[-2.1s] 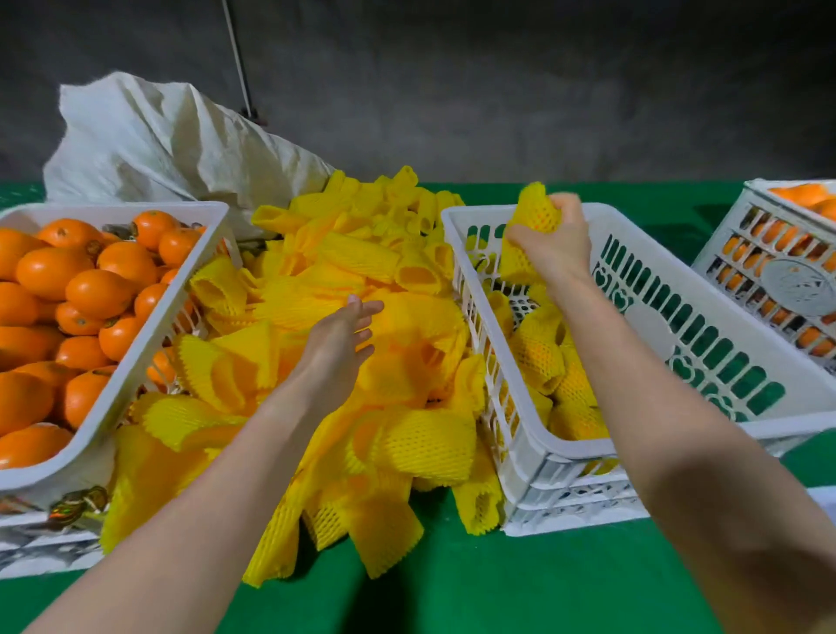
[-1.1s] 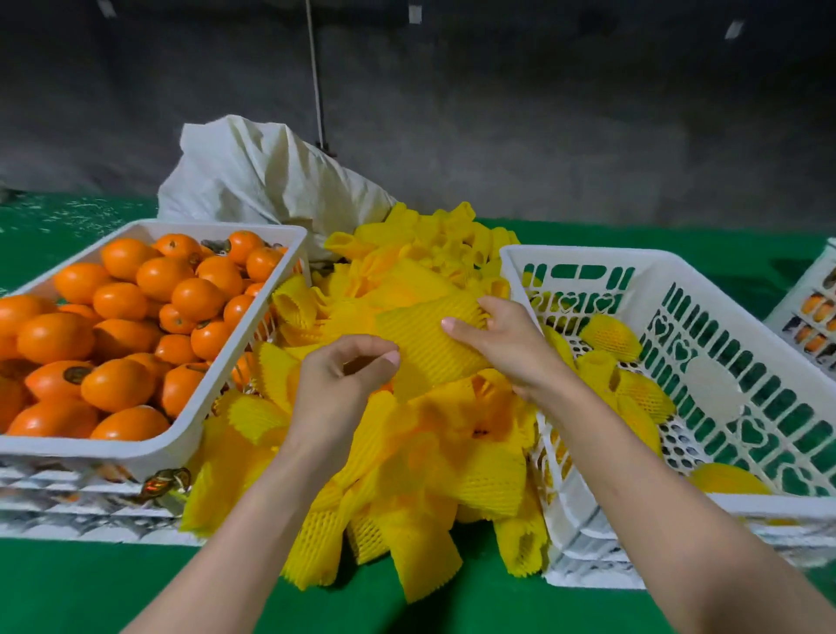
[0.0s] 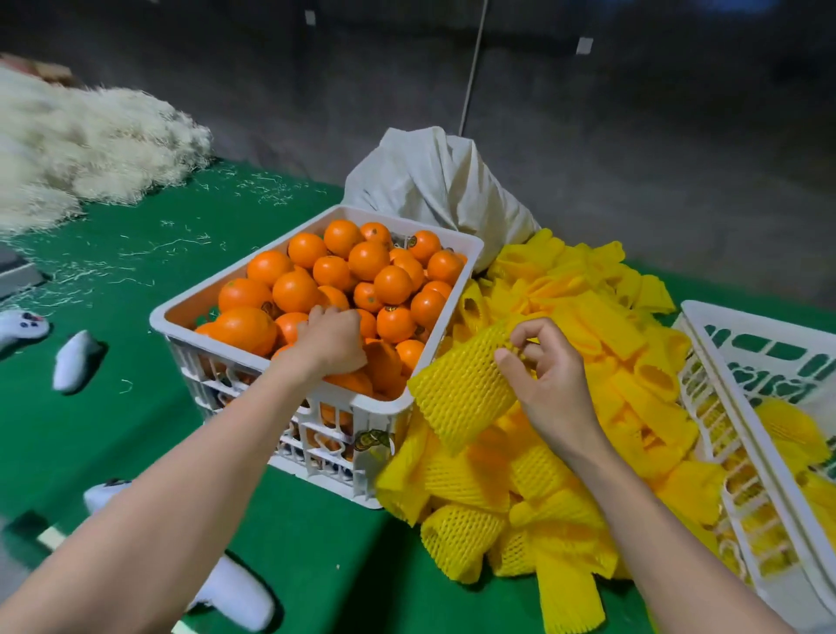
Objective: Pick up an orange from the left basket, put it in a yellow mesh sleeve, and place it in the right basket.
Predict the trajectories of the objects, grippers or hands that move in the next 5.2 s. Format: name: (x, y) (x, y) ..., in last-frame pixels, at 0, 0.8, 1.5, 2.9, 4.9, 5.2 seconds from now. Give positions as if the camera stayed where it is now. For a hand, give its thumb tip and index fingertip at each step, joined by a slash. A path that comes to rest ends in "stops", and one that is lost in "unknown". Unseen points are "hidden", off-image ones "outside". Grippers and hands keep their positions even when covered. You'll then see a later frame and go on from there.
yellow mesh sleeve: (466, 386) (554, 422) (670, 438) (594, 406) (645, 421) (790, 404)
orange: (337, 350) (512, 335) (629, 404) (593, 403) (646, 424) (795, 412)
left hand: (359, 357)/(354, 327) (499, 312)/(509, 309) (611, 382)/(602, 367) (543, 354)/(560, 368) (594, 366)/(608, 369) (620, 346)/(640, 355)
right hand: (490, 348)/(506, 351) (568, 375)/(559, 367) (622, 375)/(623, 372) (625, 359)/(572, 397) unknown

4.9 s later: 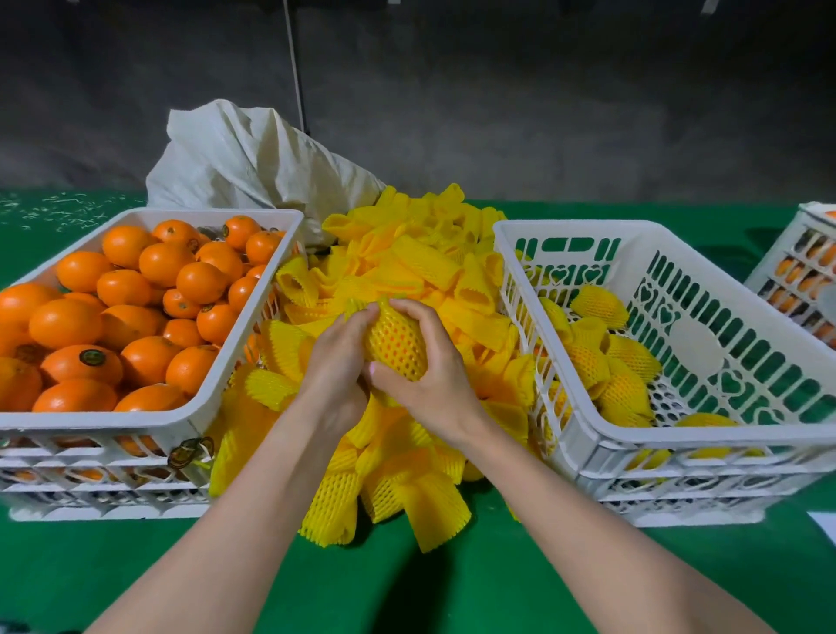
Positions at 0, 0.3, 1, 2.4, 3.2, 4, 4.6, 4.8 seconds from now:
yellow mesh sleeve: (393, 342) (477, 289) (613, 358) (629, 391) stops
orange: (395, 345) (482, 295) (612, 360) (629, 391) stops
yellow mesh sleeve: hidden hidden hidden (373, 369) (302, 326) (357, 391) (434, 368) (426, 381)
orange: hidden hidden hidden (187, 368) (180, 369) (301, 288) (370, 335) (377, 337)
left hand: (378, 306)/(390, 304) (390, 280)/(420, 283) (577, 345)/(575, 323) (365, 369)/(349, 338) (206, 389)/(186, 363) (324, 275)/(326, 245) (382, 308)/(382, 299) (385, 322)/(386, 302)

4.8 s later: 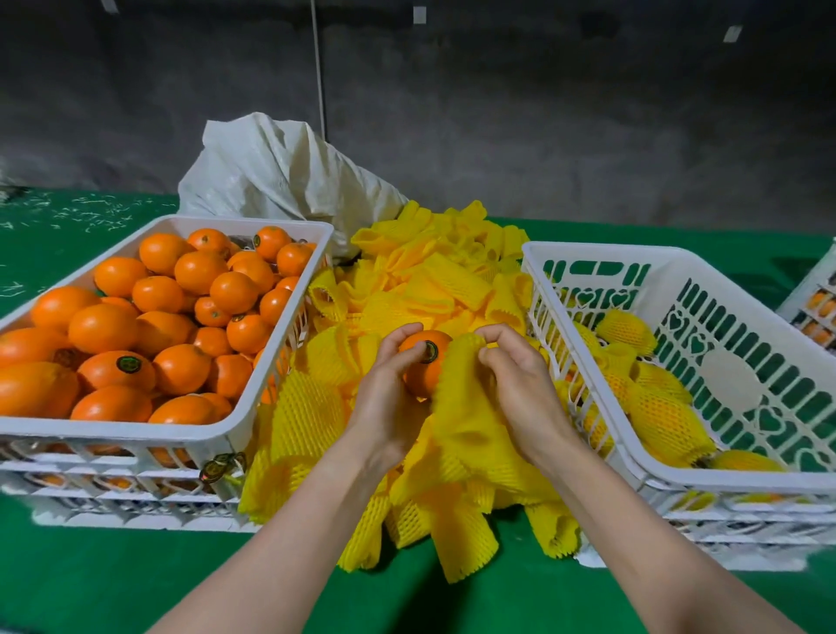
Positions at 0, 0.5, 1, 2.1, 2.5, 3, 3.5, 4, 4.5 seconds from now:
yellow mesh sleeve: (468, 408) (455, 411) (453, 384) (458, 369) (456, 372) (467, 385) (472, 395) (495, 381) (634, 358)
orange: (426, 362) (435, 354) (425, 350) (443, 365) (448, 368) (467, 383) (472, 390) (491, 376) (637, 356)
left hand: (426, 344)/(428, 323) (438, 342)/(444, 322) (452, 359)/(423, 323) (422, 319)/(452, 329) (430, 324)/(418, 341) (425, 318)/(430, 356) (464, 325)/(489, 356) (458, 317)/(465, 343) (493, 295)/(502, 282)
right hand: (477, 347)/(462, 349) (475, 348)/(456, 350) (482, 360)/(468, 358) (480, 334)/(448, 368) (477, 332)/(443, 340) (478, 340)/(450, 348) (492, 320)/(493, 346) (517, 327)/(496, 318) (542, 346)/(584, 314)

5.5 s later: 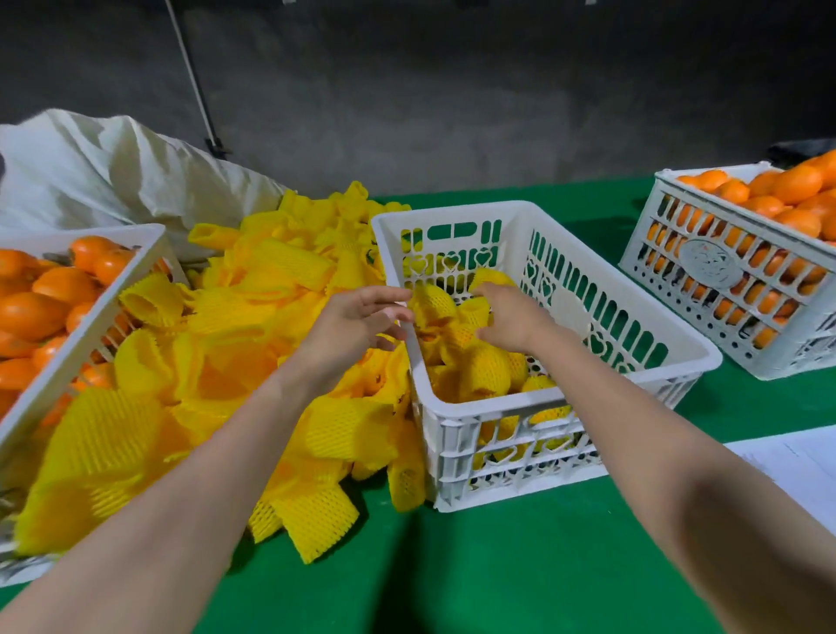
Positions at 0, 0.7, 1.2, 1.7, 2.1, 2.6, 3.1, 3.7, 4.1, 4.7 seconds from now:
yellow mesh sleeve: hidden (319, 347) (174, 333) (149, 342) (4, 344) outside outside outside outside (32, 372)
small dark fruit sticker: hidden hidden (197, 370) (163, 376) outside (1, 500) stops
left hand: (393, 307)/(410, 295) (229, 382)/(234, 367) (182, 330)/(177, 331) (156, 333)/(163, 340) (17, 333)/outside outside outside outside/(8, 366) (13, 457)/outside outside
right hand: (474, 331)/(473, 288) (306, 347)/(318, 306) (219, 292)/(220, 316) (168, 378)/(164, 346) (21, 410)/(29, 414) (25, 485)/(46, 473) (52, 378)/(37, 372) outside outside (47, 328)/(21, 321)

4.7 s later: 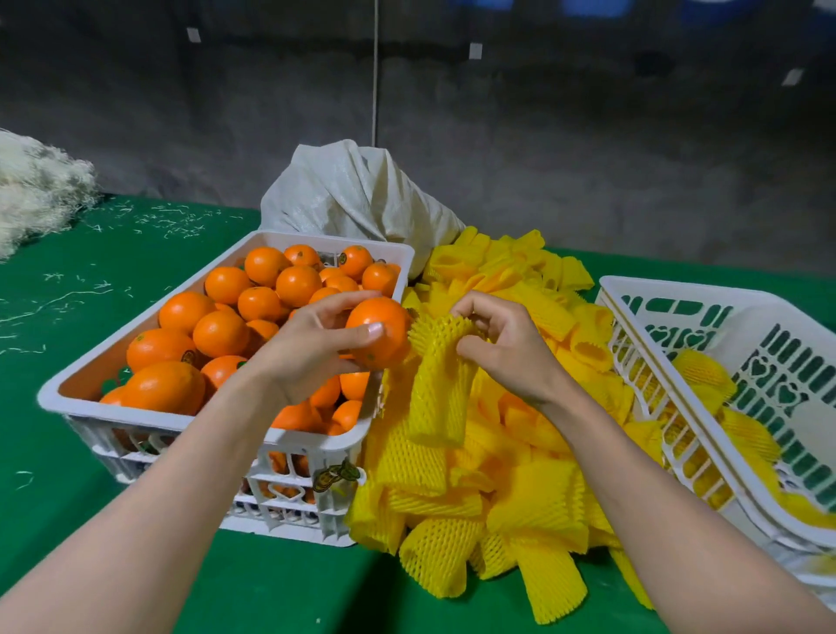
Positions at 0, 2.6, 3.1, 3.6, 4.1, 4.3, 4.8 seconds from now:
yellow mesh sleeve: (441, 379) hidden hidden (616, 396) (621, 403) (627, 401) (631, 405)
orange: (378, 332) hidden hidden (611, 397) (626, 394) (627, 401) (631, 411)

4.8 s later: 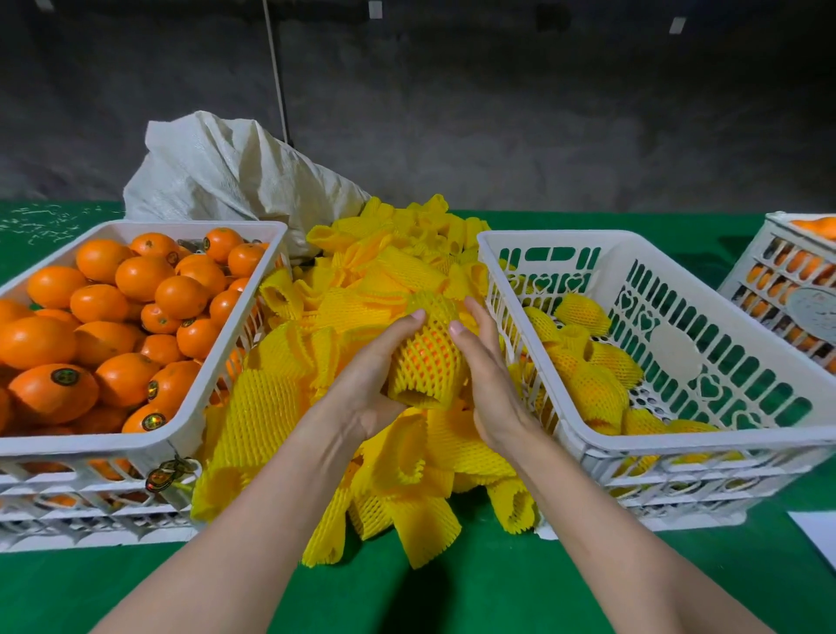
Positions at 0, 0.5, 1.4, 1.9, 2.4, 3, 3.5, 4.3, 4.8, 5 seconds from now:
yellow mesh sleeve: (427, 353) (464, 331) (641, 384) (639, 381) (639, 381) (639, 381) (639, 381) (639, 381) (639, 381) hidden
orange: (427, 358) (468, 331) (644, 391) (639, 381) (639, 381) (639, 381) (639, 381) (639, 381) (639, 381) hidden
yellow mesh sleeve: hidden hidden hidden hidden (414, 356) (371, 395) (361, 414) (316, 401) (321, 417) (304, 442)
left hand: (428, 314)/(450, 320) (420, 291)/(467, 306) (576, 349)/(583, 337) (388, 340)/(400, 331) (375, 335)/(384, 332) (340, 385)/(342, 374) (313, 416)/(328, 404) (266, 419)/(275, 414) (275, 422)/(272, 427) (257, 448)/(258, 449)
right hand: (445, 324)/(456, 291) (436, 351)/(472, 274) (603, 375)/(615, 329) (445, 347)/(420, 311) (410, 334)/(393, 316) (365, 359)/(335, 342) (329, 382)/(293, 387) (274, 377)/(275, 409) (286, 413)/(282, 440) (256, 436)/(272, 460)

